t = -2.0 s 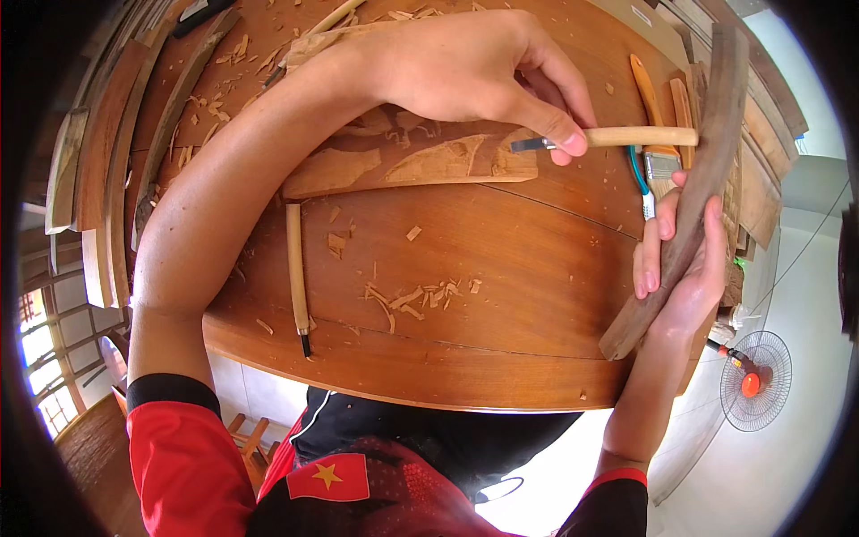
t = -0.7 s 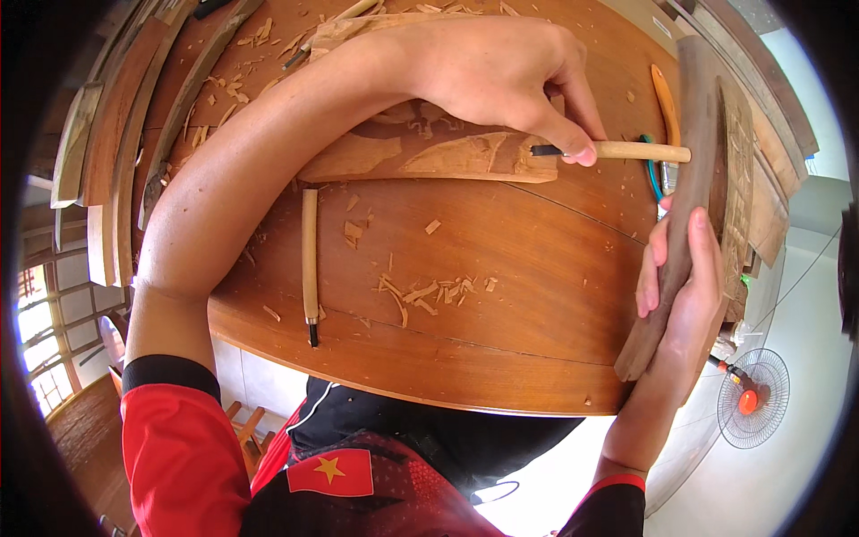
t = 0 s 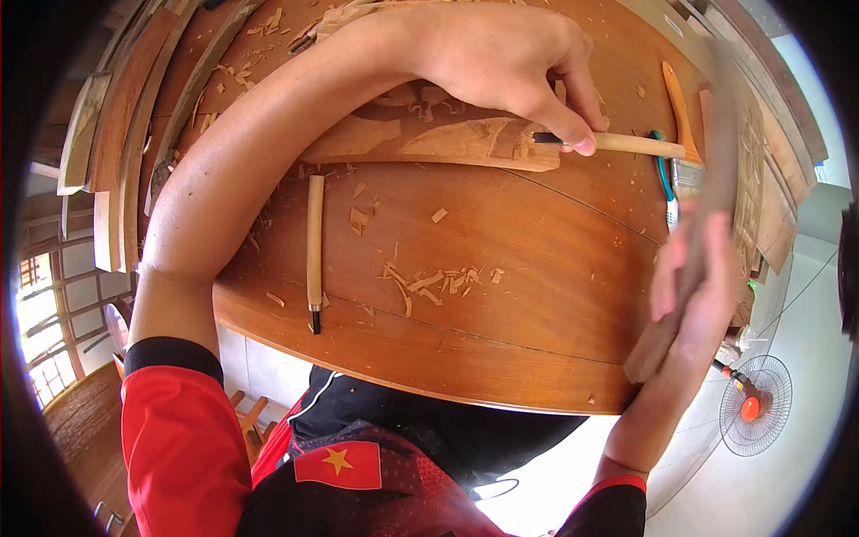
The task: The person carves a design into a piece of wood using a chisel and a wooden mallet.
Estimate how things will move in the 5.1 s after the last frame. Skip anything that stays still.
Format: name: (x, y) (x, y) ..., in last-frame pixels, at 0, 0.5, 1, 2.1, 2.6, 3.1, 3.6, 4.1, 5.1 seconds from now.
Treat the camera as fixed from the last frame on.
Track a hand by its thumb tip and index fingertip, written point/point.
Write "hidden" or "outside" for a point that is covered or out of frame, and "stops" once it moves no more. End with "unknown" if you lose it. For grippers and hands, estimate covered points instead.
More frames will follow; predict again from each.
wood-handled carving chisel: (615, 142) (606, 146) (619, 142) (634, 16) (637, 92) (610, 78) (637, 49) (665, 59) (640, 94)
dark wooden mallet stick: (711, 215) (713, 216) (726, 214) hidden (696, 198) (688, 194) (678, 194) (639, 204) (695, 197)
carved wooden panel: (427, 107) (427, 107) (427, 107) (427, 107) (427, 107) (427, 107) (442, 118) (472, 143) (424, 173)
left hand: (590, 141)/(590, 130) (579, 151)/(587, 132) (596, 140)/(601, 135) (615, 90)/(609, 73) (610, 138)/(607, 124) (596, 126)/(584, 96) (663, 106)/(633, 76) (684, 94)/(647, 80) (621, 129)/(620, 118)
right hand: (726, 213)/(681, 204) (714, 204)/(667, 202) (746, 216)/(704, 191) unknown

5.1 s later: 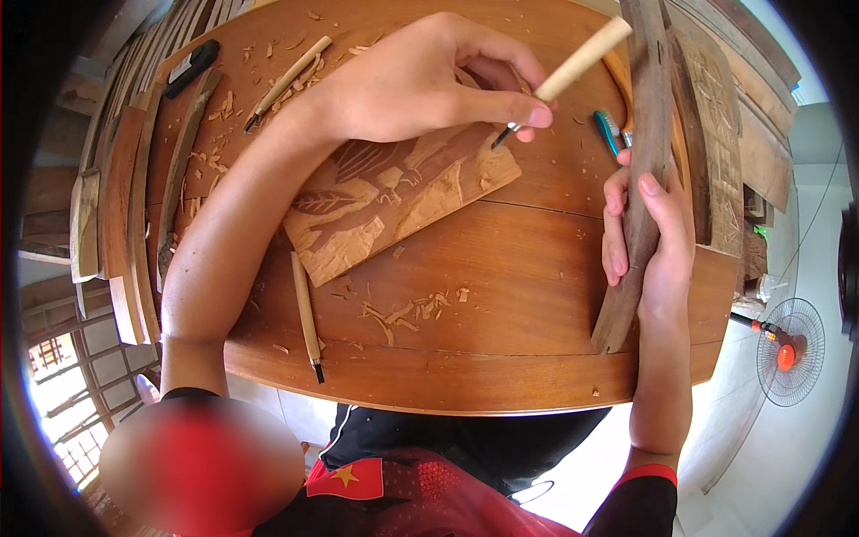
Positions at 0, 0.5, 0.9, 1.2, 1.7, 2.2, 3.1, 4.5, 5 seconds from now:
wood-handled carving chisel: (557, 83) (494, 86) (513, 93) (500, 86) (504, 97) (554, 105) (576, 134) (535, 75) (573, 104)
dark wooden mallet stick: (650, 168) (651, 172) (651, 178) (649, 176) (659, 155) (743, 173) (784, 251) (617, 147) (628, 157)
left hand: (543, 125)/(547, 113) (495, 139)/(510, 99) (483, 147)/(489, 121) (475, 143)/(488, 108) (463, 139)/(463, 109) (498, 154)/(507, 109) (506, 169)/(534, 117) (518, 113)/(515, 88) (557, 143)/(564, 125)
right hand: (655, 170)/(619, 154) (652, 174)/(619, 157) (648, 179)/(619, 159) (643, 181)/(617, 159) (665, 202)/(630, 176) (693, 341)/(708, 267) (668, 353)/(687, 309) (636, 120)/(587, 132) (649, 126)/(594, 135)

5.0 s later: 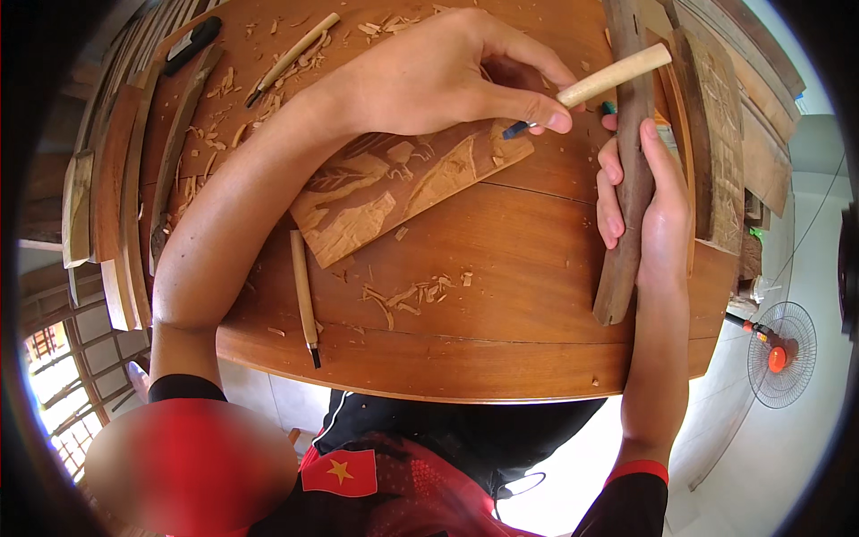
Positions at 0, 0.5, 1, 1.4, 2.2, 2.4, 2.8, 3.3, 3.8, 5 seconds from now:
wood-handled carving chisel: (585, 91) (585, 94) (589, 98) (590, 95) (584, 101) (581, 102) (568, 102) (573, 104) (576, 101) (566, 105)
dark wooden mallet stick: (635, 148) (664, 154) (683, 155) (707, 157) (715, 157) (686, 156) (673, 157) (713, 154) (697, 151) (692, 153)
left hand: (568, 129)/(574, 112) (558, 125)/(572, 101) (573, 123)/(584, 101) (579, 122)/(586, 101) (578, 124)/(580, 106) (578, 129)/(572, 114) (583, 118)/(568, 107) (585, 122)/(572, 107) (591, 120)/(576, 109) (577, 117)/(562, 112)
right hand: (658, 119)/(602, 125) (695, 128)/(629, 117) (712, 130)/(650, 116) (731, 138)/(667, 117) (739, 143)/(684, 125) (692, 132)/(649, 133) (710, 133)/(663, 134) (730, 139)/(682, 130) (713, 137)/(664, 135) (701, 139)/(657, 146)

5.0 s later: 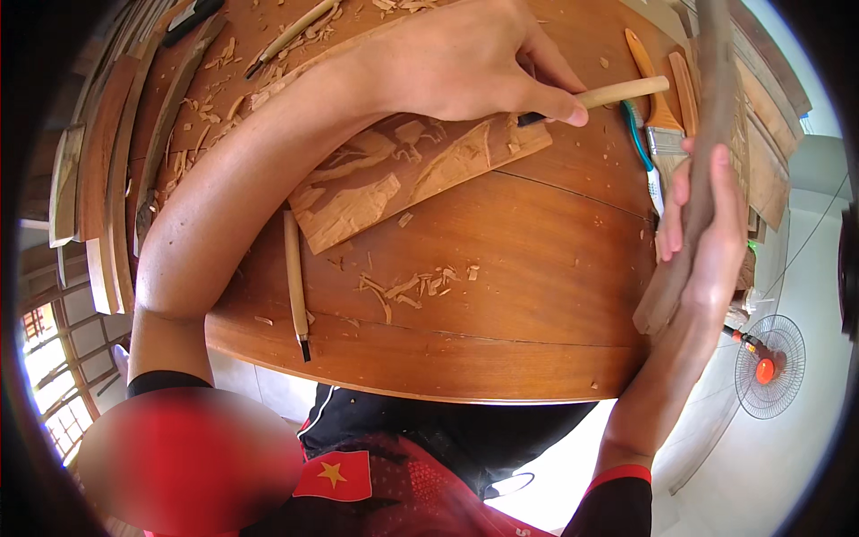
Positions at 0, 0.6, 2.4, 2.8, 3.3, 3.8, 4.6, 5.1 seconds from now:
wood-handled carving chisel: (593, 98) (587, 99) (591, 72) (596, 74) (601, 78) (597, 90) (588, 56) (538, 4)
dark wooden mallet stick: (709, 161) (698, 161) (679, 155) (688, 158) (699, 157) (711, 159) (683, 148) (684, 150)
left hand: (608, 111)/(586, 106) (598, 109)/(581, 88) (582, 101)/(562, 87) (584, 104)/(569, 91) (601, 104)/(584, 91) (604, 108)/(576, 99) (576, 83)/(555, 76) (525, 50)/(541, 41)
right hand: (720, 149)/(673, 151) (719, 140)/(674, 143) (696, 146)/(647, 151) (704, 150)/(653, 150) (713, 149)/(659, 143) (721, 149)/(665, 142) (699, 145)/(646, 139) (707, 147)/(650, 142)

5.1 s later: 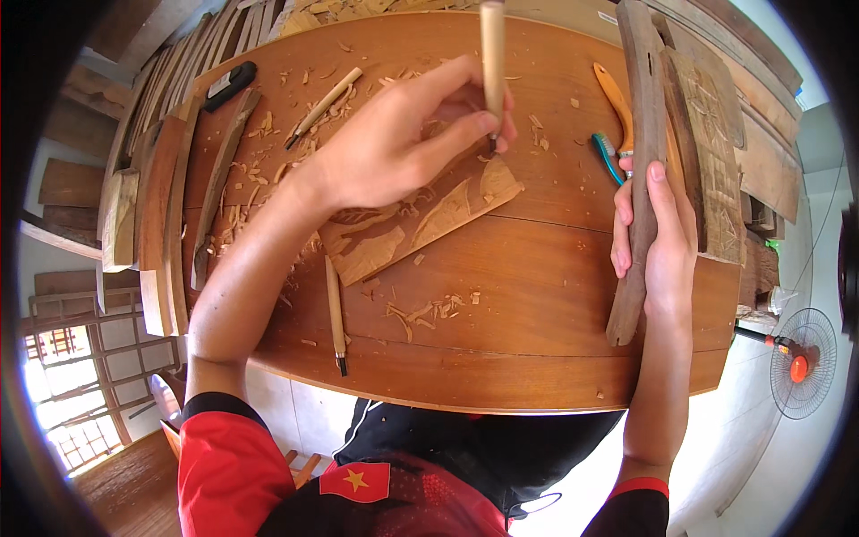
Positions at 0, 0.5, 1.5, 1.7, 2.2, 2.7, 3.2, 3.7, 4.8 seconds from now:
wood-handled carving chisel: (493, 78) (457, 83) (431, 178) (381, 196) (376, 213) (369, 174) (415, 146) (411, 154) (425, 175)
dark wooden mallet stick: (647, 168) (642, 166) (629, 173) (625, 178) (605, 183) (615, 179) (625, 176) (605, 177) (540, 173)
left hand: (487, 120)/(502, 107) (453, 119)/(476, 103) (409, 221)/(402, 196) (378, 249)/(384, 223) (376, 265)/(380, 224) (371, 219)/(376, 195) (427, 205)/(414, 163) (426, 206)/(409, 170) (436, 219)/(408, 202)
right hand: (663, 159)/(619, 167) (660, 162)/(614, 172) (641, 167)/(604, 176) (631, 164)/(600, 173) (608, 171)/(586, 179) (617, 176)/(589, 182) (638, 180)/(600, 179) (622, 200)/(585, 191) (536, 312)/(589, 250)

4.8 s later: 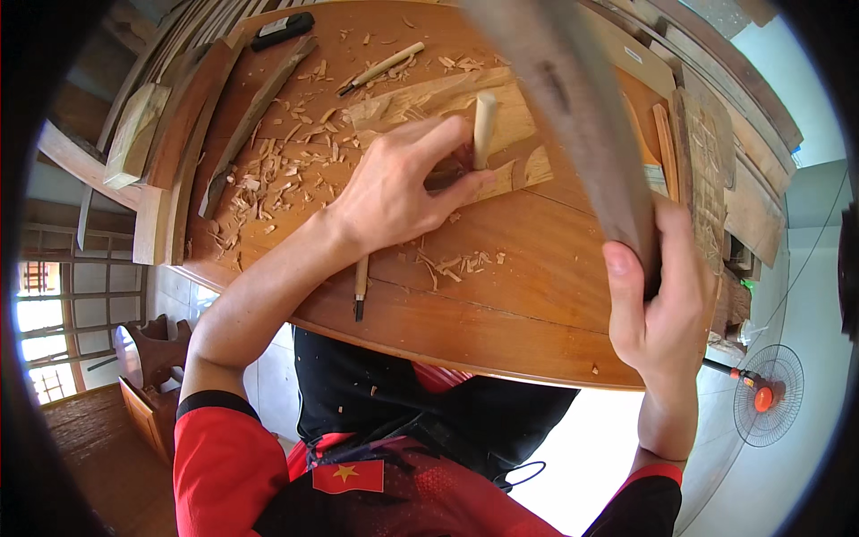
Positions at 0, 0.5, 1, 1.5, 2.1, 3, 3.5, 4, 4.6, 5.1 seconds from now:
wood-handled carving chisel: (482, 137) (452, 115) (451, 107) (459, 107) (545, 132) (548, 134) (542, 132) (539, 137) stops
dark wooden mallet stick: (597, 141) (609, 147) (608, 164) (599, 170) (605, 166) (652, 157) (649, 162) (640, 151) (655, 168) (685, 158)
left hand: (482, 178)/(463, 156) (468, 149)/(458, 113) (462, 145)/(452, 110) (474, 147)/(474, 116) (529, 158)/(522, 154) (530, 157)/(529, 136) (533, 157)/(515, 137) (525, 164)/(511, 144) (528, 163)/(528, 136) (527, 166)/(556, 121)
right hand: (582, 246)/(623, 205) (614, 175)/(590, 175) (625, 164)/(586, 176) (615, 169)/(577, 184) (621, 172)/(582, 185) (672, 176)/(626, 177) (660, 166)/(620, 168) (666, 132)/(638, 141) (681, 144)/(652, 159) (691, 147)/(661, 156)

